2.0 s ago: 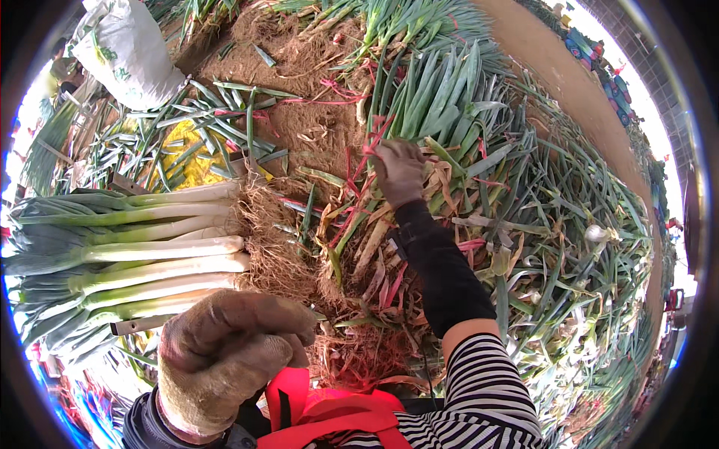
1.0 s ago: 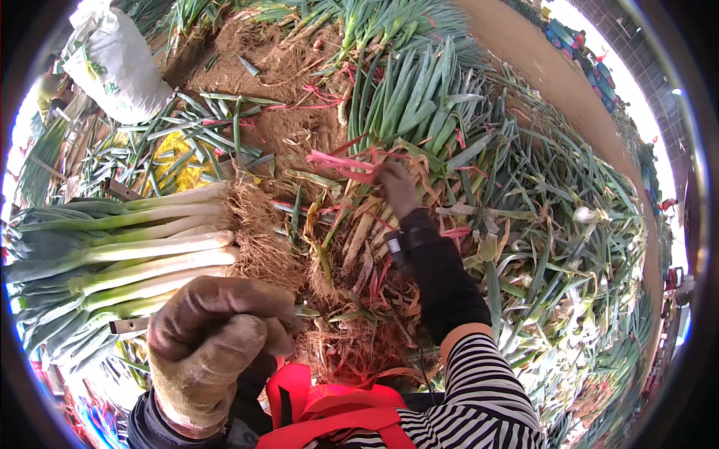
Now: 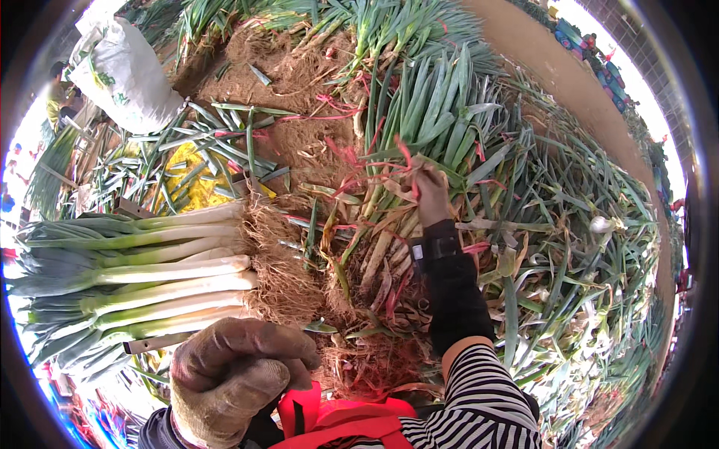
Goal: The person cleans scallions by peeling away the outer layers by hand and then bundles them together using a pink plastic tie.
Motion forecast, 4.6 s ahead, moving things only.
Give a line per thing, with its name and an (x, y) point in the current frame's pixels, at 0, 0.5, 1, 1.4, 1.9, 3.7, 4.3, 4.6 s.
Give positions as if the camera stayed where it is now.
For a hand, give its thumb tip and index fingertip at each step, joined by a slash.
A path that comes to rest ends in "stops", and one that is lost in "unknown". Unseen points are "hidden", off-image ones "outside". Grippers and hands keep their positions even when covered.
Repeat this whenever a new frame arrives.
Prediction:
bunch of pink plastic ties: (388, 166) (380, 167) (366, 311) (385, 441) (312, 398) (416, 421) (426, 420) (422, 413)
long-bladed knife: hidden hidden hidden hidden hidden (484, 273) (512, 247) (518, 277)
left hand: (274, 365)/(281, 343) (302, 369)/(310, 352) (358, 385)/(345, 332) (408, 435)/(415, 362) (358, 444)/(360, 434) (391, 428)/(408, 409) (396, 428)/(428, 403) (390, 419)/(407, 399)
right hand: (412, 173)/(406, 168) (402, 176)/(411, 167) (383, 357)/(384, 347) (393, 439)/(386, 426) (334, 293)/(341, 287) (437, 282)/(429, 292) (474, 255)/(478, 251) (461, 293)/(464, 286)

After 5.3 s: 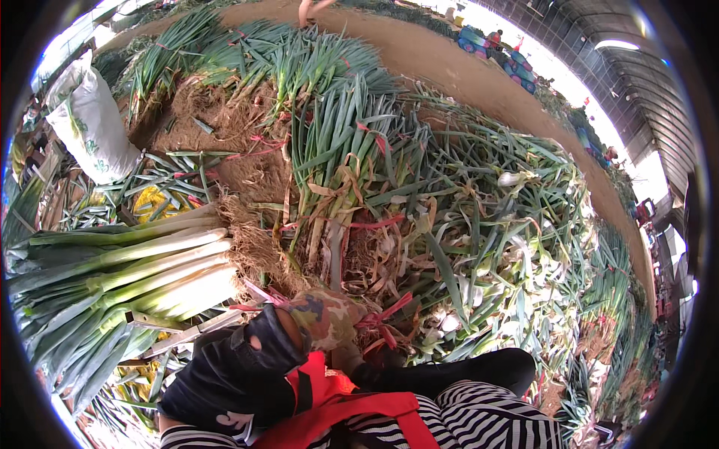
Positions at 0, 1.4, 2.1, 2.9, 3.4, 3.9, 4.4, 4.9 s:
bunch of pink plastic ties: (365, 322) (356, 311) (353, 319) (345, 326) (352, 318) (351, 318) (362, 321) (365, 320)
long-bladed knife: (336, 264) hidden hidden (293, 294) stops
left hand: (345, 333)/(353, 317) (348, 322)/(345, 310) (337, 326)/(343, 313) (315, 340)/(324, 319) (335, 334)/(347, 308) (333, 321)/(342, 296) (344, 334)/(349, 312) (346, 329)/(363, 302)
right hand: (330, 336)/(326, 337) (390, 304)/(394, 299) (327, 325)/(325, 324) (349, 260)/(351, 260) (355, 226)/(362, 231) (358, 221)/(361, 222) (374, 232)/(379, 230) (395, 247)/(393, 247)

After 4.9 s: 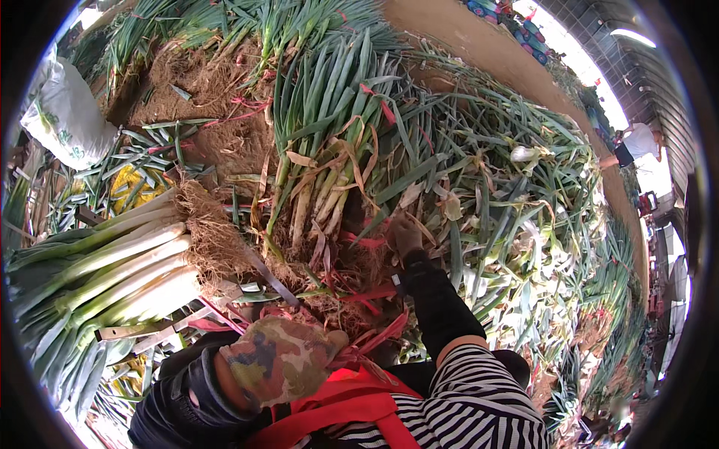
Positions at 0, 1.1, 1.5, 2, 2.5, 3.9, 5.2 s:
bunch of pink plastic ties: (354, 354) (379, 362) (369, 356) (376, 348) (375, 360) (321, 248) (330, 265)
long dry scallion leaf: hidden (421, 195) (378, 202) (371, 302) hidden hidden hidden
left hand: (329, 364)/(353, 329) (350, 362)/(365, 344) (350, 352)/(362, 343) (345, 361)/(353, 337) (346, 373)/(349, 358) (323, 272)/(311, 254) (324, 291)/(317, 270)
right hand: (400, 226)/(399, 226) (514, 185)/(529, 173) (356, 219)/(363, 190) (385, 292)/(385, 288) (472, 167)/(474, 156) (394, 225)/(386, 207) (381, 244)/(380, 234)

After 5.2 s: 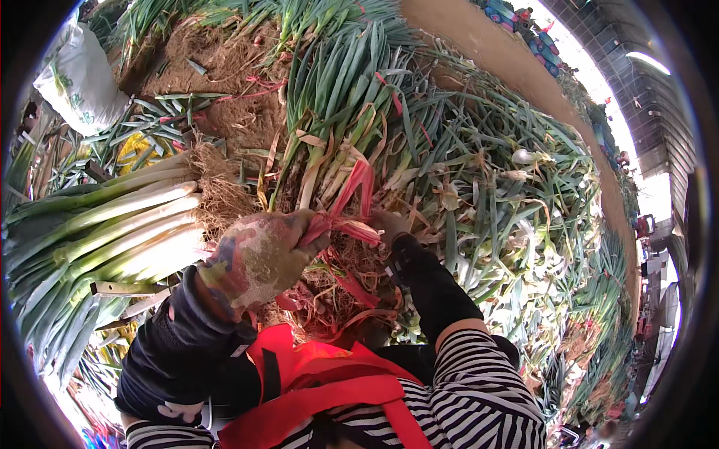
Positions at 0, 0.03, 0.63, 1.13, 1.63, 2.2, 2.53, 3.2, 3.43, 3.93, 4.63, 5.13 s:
bunch of pink plastic ties: (329, 221) (327, 221) (327, 226) (328, 225) (331, 224) (331, 202) (321, 185) (399, 294) (381, 383) (170, 362) hidden (310, 185)
left hand: (323, 243)/(317, 227) (322, 242)/(316, 226) (325, 250)/(315, 233) (322, 248)/(314, 231) (327, 242)/(323, 226) (328, 222)/(315, 212) (320, 209)/(309, 199) (381, 272)/(402, 257) (348, 293)/(362, 277) (173, 413)/(169, 416) (42, 335)/(46, 288) (324, 204)/(323, 208)
right hand: (373, 225)/(373, 216) (371, 223)/(370, 215) (391, 192)/(395, 188) (372, 199)/(374, 189) (420, 188)/(409, 189) (425, 205)/(417, 212) (422, 209)/(413, 214) (644, 310)/(587, 361) unknown

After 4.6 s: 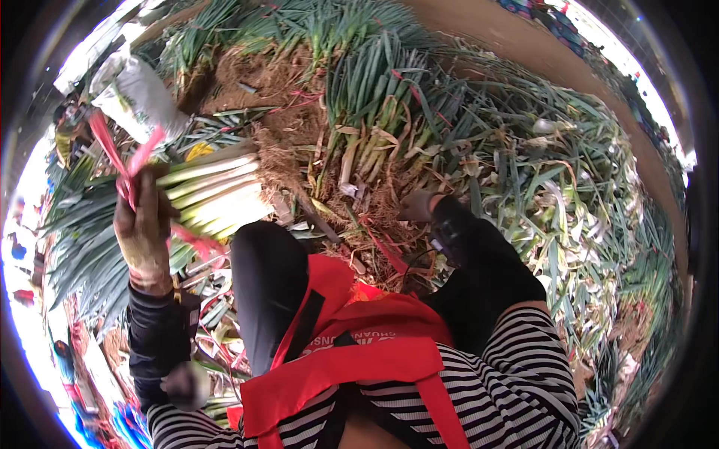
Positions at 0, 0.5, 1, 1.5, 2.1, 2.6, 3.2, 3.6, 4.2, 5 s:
bunch of pink plastic ties: (129, 174) (331, 153) (356, 174) (268, 175) (252, 183) (286, 183) (284, 164) (280, 149) (273, 147) (622, 290)
left hand: (144, 174)/(156, 159) (344, 151)/(346, 157) (364, 138)/(376, 151) (292, 124)/(304, 129) (287, 132)/(299, 137) (327, 136)/(335, 141) (313, 142)/(320, 142) (306, 126)/(324, 136) (300, 103)/(316, 121) (358, 149)/(368, 157)
right hand: (399, 218)/(409, 215) (363, 256)/(371, 248) (380, 112)/(377, 117) (391, 99)/(401, 83) (350, 108)/(345, 105) (359, 81)/(352, 84) (420, 124)/(421, 121) (315, 141)/(309, 145) (326, 152)/(309, 127) (614, 309)/(614, 312)

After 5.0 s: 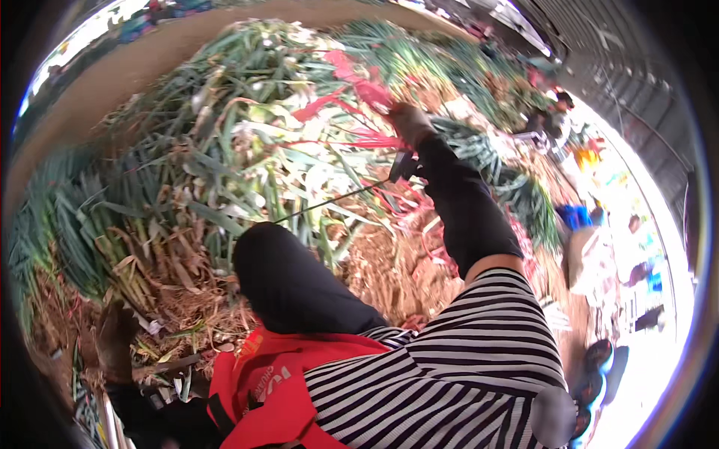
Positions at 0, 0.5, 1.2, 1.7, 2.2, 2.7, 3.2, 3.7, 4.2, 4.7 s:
bunch of pink plastic ties: (365, 101) (329, 115) (399, 97) (456, 225) hidden hidden hidden hidden hidden hidden
long-bladed knife: (163, 367) (163, 367) (163, 367) (163, 367) (163, 367) (163, 367) (173, 361) (128, 225) (133, 188) (137, 198)
left hand: (109, 311)/(120, 303) (172, 310)/(180, 300) (312, 325)/(320, 300) (340, 308)/(344, 289) (221, 331)/(216, 314) (84, 389)/(88, 380) (96, 368)/(97, 362) (116, 356)/(115, 349) (129, 351)/(128, 346) (128, 349)/(126, 340)
right hand: (377, 117)/(382, 117) (320, 133)/(317, 127) (422, 112)/(429, 113) (470, 159)/(479, 158) (245, 148)/(242, 141) (222, 346)/(222, 340) (208, 353)/(207, 343) (159, 250)/(160, 255) (147, 207)/(149, 208) (157, 212)/(162, 206)

